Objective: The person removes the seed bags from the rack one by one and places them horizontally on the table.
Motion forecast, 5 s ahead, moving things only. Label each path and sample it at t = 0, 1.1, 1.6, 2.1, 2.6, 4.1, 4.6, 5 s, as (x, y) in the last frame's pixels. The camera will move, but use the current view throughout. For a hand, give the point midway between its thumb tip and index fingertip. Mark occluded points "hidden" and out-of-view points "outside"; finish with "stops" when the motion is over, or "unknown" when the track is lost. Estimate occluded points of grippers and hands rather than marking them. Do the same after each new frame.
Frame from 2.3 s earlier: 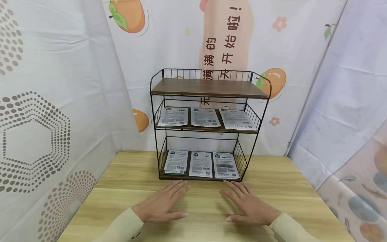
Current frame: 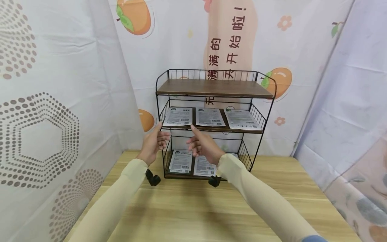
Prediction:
white seed bag: (178, 116) (177, 120) (177, 123) (177, 127) (176, 137) (171, 160) (168, 166) (165, 171)
left hand: (169, 129) (168, 132) (168, 140) (166, 147) (164, 157) (157, 186) (153, 194) (150, 198)
right hand: (192, 136) (188, 134) (190, 141) (191, 148) (190, 160) (186, 188) (182, 195) (180, 200)

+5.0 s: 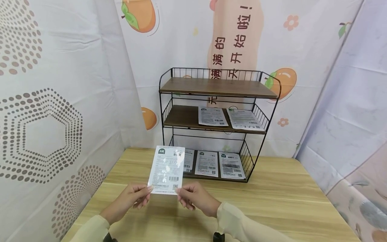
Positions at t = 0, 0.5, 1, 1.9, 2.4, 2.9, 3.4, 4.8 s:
white seed bag: (166, 169) (163, 175) (161, 179) (152, 186) (151, 189) (146, 192) (141, 193) (133, 198)
left hand: (151, 196) (147, 201) (144, 206) (136, 214) (134, 217) (129, 219) (125, 220) (115, 220)
right hand: (181, 199) (177, 205) (174, 209) (165, 215) (163, 218) (157, 220) (152, 221) (141, 223)

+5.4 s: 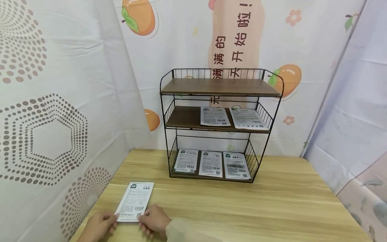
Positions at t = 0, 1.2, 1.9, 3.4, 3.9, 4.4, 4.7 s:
white seed bag: (135, 201) (134, 203) (134, 205) (137, 209) stops
left hand: (117, 223) (113, 229) (123, 212) (160, 184) (173, 175) (185, 166) (193, 158)
right hand: (141, 226) (141, 234) (144, 226) (187, 186) (200, 179) (211, 172) (217, 164)

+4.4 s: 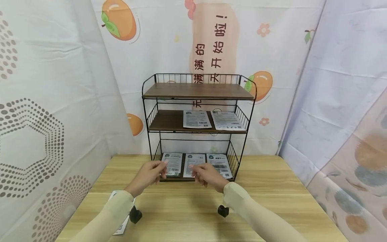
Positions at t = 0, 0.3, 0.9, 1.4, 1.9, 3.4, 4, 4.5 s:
white seed bag: (197, 119) (197, 119) (197, 119) (197, 119) (197, 119) (197, 120) (195, 125) (195, 132)
left hand: (169, 168) (176, 160) (183, 145) (190, 133) (192, 133) (188, 137) (186, 139) (186, 145)
right hand: (194, 173) (200, 165) (206, 151) (210, 135) (208, 132) (212, 140) (210, 142) (210, 148)

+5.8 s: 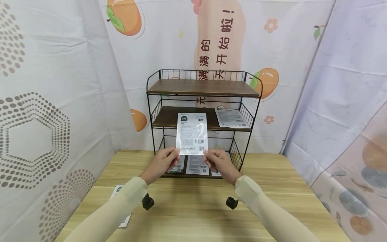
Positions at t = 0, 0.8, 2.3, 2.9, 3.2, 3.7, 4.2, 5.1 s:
white seed bag: (192, 134) (184, 143) (169, 161) (165, 168) (164, 171) (162, 177) (157, 183) (152, 194)
left hand: (182, 156) (173, 168) (156, 189) (153, 194) (151, 197) (149, 203) (144, 209) (138, 220)
right hand: (208, 158) (202, 170) (187, 190) (182, 197) (180, 200) (177, 205) (172, 211) (165, 223)

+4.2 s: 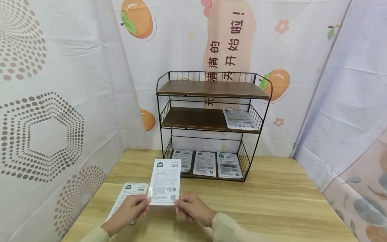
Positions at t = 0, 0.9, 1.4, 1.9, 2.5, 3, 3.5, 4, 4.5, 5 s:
white seed bag: (164, 182) (159, 192) (157, 196) (156, 201) (156, 206) stops
left hand: (151, 207) (145, 217) (143, 223) (141, 226) (141, 230) (141, 231) (139, 230) (137, 230) (137, 227) (144, 217)
right hand: (179, 211) (171, 221) (169, 226) (167, 232) (167, 236) (166, 237) (164, 238) (163, 236) (165, 234) (171, 223)

